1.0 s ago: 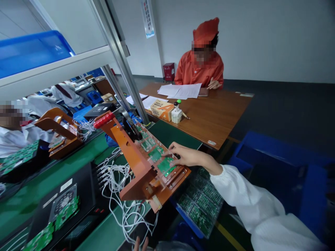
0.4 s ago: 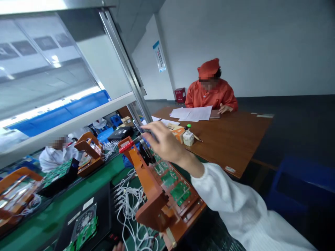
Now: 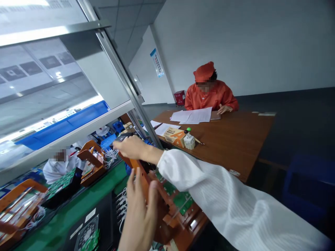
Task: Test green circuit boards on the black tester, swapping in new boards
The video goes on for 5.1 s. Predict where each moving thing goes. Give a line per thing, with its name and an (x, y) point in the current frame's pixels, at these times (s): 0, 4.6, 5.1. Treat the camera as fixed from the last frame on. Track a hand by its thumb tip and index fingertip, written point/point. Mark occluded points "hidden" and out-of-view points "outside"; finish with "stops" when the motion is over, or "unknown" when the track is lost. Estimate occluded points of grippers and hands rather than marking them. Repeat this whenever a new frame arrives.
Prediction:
red-handled clamp lever: (122, 147) (135, 167) hidden
left hand: (149, 186)/(138, 172) outside outside

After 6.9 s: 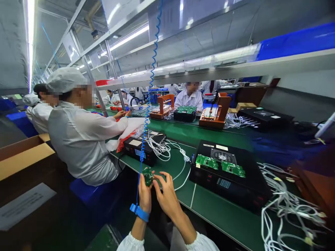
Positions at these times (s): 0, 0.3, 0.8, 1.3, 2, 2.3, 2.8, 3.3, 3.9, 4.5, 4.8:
small green circuit board: (148, 176) (138, 172) (157, 176) (157, 177) (155, 175) (154, 174) (155, 174) stops
white test cable: (177, 176) (173, 177) (179, 173) (181, 174) (182, 173) (181, 174) (181, 174) (182, 173) stops
left hand: (143, 174)/(147, 169) (135, 168)/(135, 163) (148, 172)/(157, 168) (148, 173)/(158, 169) (149, 173)/(159, 172) (150, 174)/(158, 171) (149, 173)/(157, 171) (151, 172)/(157, 170) (154, 178)/(154, 177) (156, 180)/(156, 178) (157, 180)/(157, 177)
right hand: (155, 181)/(154, 175) (153, 178)/(151, 176) (158, 180)/(155, 179) (158, 182)/(155, 178) (160, 179)/(156, 176) (159, 179)/(155, 176) (159, 180)/(155, 178) (159, 178)/(158, 178) (163, 186)/(161, 183) (161, 175)/(159, 176) (161, 174)/(159, 175)

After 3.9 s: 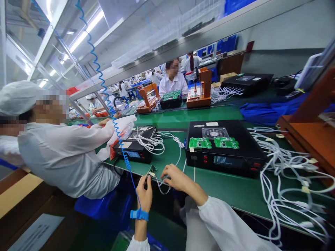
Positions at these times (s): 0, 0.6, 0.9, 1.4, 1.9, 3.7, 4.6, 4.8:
white test cable: (177, 162) (177, 161) (177, 161) (177, 160) (177, 160) (170, 167) stops
left hand: (151, 176)/(152, 175) (153, 178)/(153, 175) (154, 178)/(154, 175) (154, 179)/(156, 174) (155, 178)/(156, 172) (195, 165)/(200, 168) (220, 171)/(219, 176) (219, 171)/(219, 175)
right hand: (163, 181)/(160, 179) (157, 171)/(155, 173) (157, 170)/(155, 172) stops

